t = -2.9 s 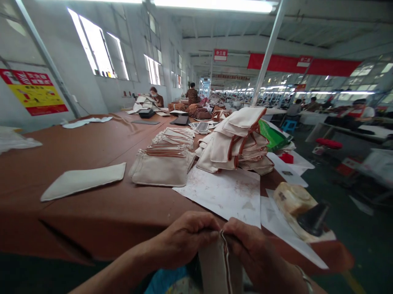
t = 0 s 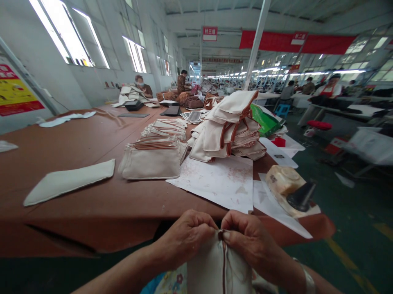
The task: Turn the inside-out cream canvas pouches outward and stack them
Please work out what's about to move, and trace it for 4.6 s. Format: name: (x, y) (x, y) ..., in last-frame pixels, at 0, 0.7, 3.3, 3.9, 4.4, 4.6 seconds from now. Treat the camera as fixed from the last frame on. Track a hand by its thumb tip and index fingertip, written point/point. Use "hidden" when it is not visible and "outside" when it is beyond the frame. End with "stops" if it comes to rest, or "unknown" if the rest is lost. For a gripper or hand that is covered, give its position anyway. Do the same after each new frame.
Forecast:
cream canvas pouch with brown trim: (219, 266) (216, 275) (219, 238) (210, 265) (217, 262) (218, 261)
left hand: (211, 234)/(218, 246) (227, 238)/(215, 257) (184, 238)/(188, 234) (223, 259)/(213, 244) (212, 238)/(214, 240) (212, 238)/(214, 239)
right hand: (222, 234)/(226, 240) (232, 251)/(227, 262) (239, 237)/(231, 231) (218, 233)/(222, 244) (219, 229)/(223, 240) (218, 232)/(223, 239)

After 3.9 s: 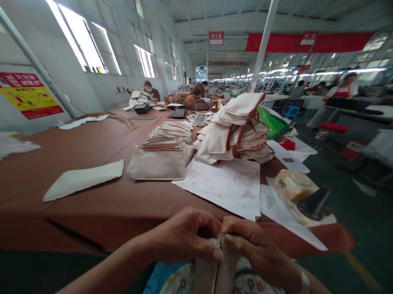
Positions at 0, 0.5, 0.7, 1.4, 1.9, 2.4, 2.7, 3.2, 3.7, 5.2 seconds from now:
cream canvas pouch with brown trim: (215, 270) (222, 267) (223, 267) (226, 270) (227, 274) (229, 279) (229, 275) (228, 275) (231, 279) (238, 277)
left hand: (228, 264)/(218, 248) (217, 242)/(219, 244) (217, 242)/(219, 243) (222, 238)/(223, 244) (216, 237)/(217, 246) (216, 239)/(218, 247) (221, 242)/(220, 246) (223, 239)/(220, 254) (237, 251)/(226, 257) (237, 248)/(226, 257)
right hand: (223, 237)/(228, 248) (225, 233)/(228, 245) (223, 235)/(228, 243) (226, 238)/(227, 243) (226, 243)/(226, 245) (225, 251)/(228, 251) (228, 253)/(232, 253) (227, 240)/(230, 253) (228, 241)/(232, 249) (252, 242)/(243, 245)

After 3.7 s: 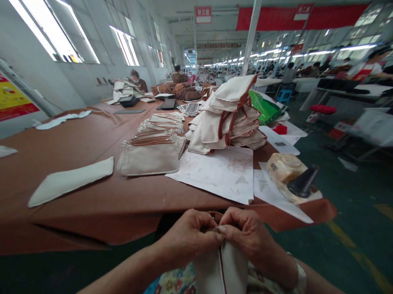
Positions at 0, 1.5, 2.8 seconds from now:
left hand: (227, 238)/(217, 245) (226, 236)/(215, 246) (221, 217)/(216, 248)
right hand: (219, 229)/(223, 236) (241, 229)/(233, 232) (232, 244)/(239, 253)

